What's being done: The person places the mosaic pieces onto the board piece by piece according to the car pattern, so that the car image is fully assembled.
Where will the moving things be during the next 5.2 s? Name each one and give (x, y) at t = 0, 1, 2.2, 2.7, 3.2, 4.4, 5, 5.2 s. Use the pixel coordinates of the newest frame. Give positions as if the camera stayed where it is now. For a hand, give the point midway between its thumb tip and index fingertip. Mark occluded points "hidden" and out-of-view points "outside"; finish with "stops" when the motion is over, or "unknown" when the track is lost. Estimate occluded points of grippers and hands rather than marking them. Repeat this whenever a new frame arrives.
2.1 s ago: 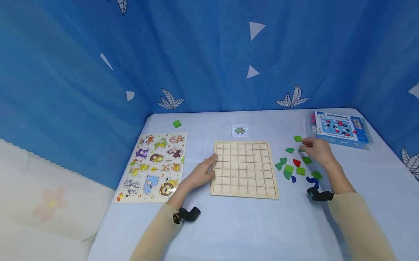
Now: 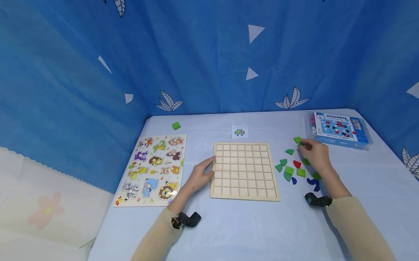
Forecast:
dark green quarter-circle tile: (301, 144) (251, 156) (248, 160) stops
light green square tile: (306, 162) (306, 162) (306, 162) (306, 162) (306, 162) (307, 161) (270, 150) (256, 150)
right hand: (302, 144) (251, 156) (247, 160) (273, 150) (311, 151) (311, 161) (273, 149) (259, 151)

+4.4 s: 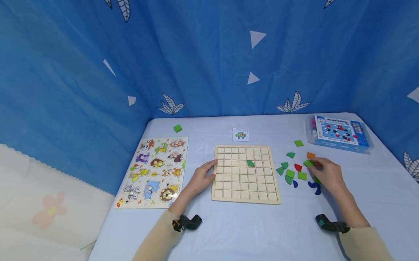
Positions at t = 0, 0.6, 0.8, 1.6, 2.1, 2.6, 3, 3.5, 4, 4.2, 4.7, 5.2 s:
light green square tile: (308, 164) (271, 152) (258, 153) (242, 162) stops
dark green quarter-circle tile: (291, 154) (291, 154) (291, 154) (291, 154) (291, 154) (291, 154) (291, 154) (291, 154) (291, 154) (291, 154) (290, 156) (274, 151)
right hand: (312, 164) (274, 152) (260, 153) (242, 161) (243, 163) (243, 163) (261, 147) (293, 144) (297, 153) (297, 155) (295, 157) (277, 151)

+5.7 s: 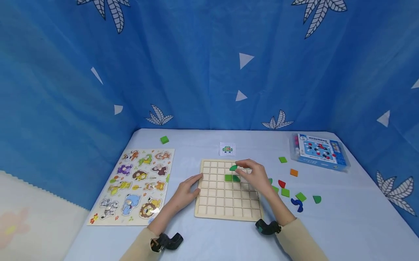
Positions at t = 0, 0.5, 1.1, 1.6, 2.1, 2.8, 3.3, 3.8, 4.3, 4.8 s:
dark green quarter-circle tile: (233, 168) (221, 172) (222, 177) stops
right hand: (235, 168) (223, 173) (222, 178) (222, 178) (222, 179) (222, 175) (246, 165) (272, 176) (270, 180) (270, 179)

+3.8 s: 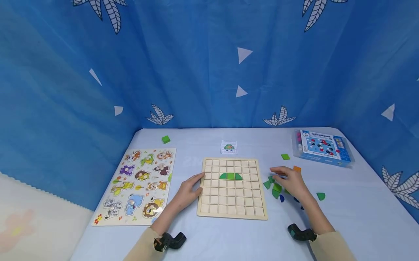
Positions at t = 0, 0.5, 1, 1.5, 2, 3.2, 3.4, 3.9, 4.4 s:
dark green quarter-circle tile: (271, 179) (272, 179) (272, 178) (273, 176) (274, 175) (267, 170) (253, 169) (217, 178) (215, 181)
right hand: (274, 174) (272, 178) (273, 177) (274, 176) (276, 175) (269, 170) (255, 169) (217, 177) (213, 181)

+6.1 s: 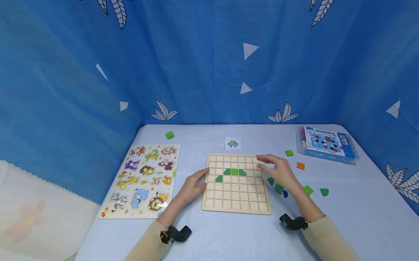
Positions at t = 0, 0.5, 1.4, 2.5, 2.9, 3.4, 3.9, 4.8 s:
light green square tile: (289, 153) (289, 153) (287, 152) (240, 166) (229, 174) (227, 178) stops
right hand: (258, 162) (293, 149) (290, 153) (241, 167) (229, 176) (227, 179) (226, 180) (283, 154)

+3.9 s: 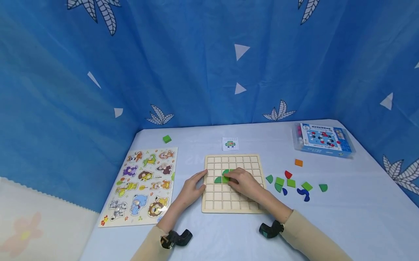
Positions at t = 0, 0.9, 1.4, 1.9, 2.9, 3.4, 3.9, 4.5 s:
orange square tile: (299, 162) (298, 163) (298, 163) (298, 161) (247, 167) (235, 176) stops
right hand: (225, 181) (280, 152) (302, 160) (303, 163) (249, 168) (235, 177) (234, 181) (232, 181)

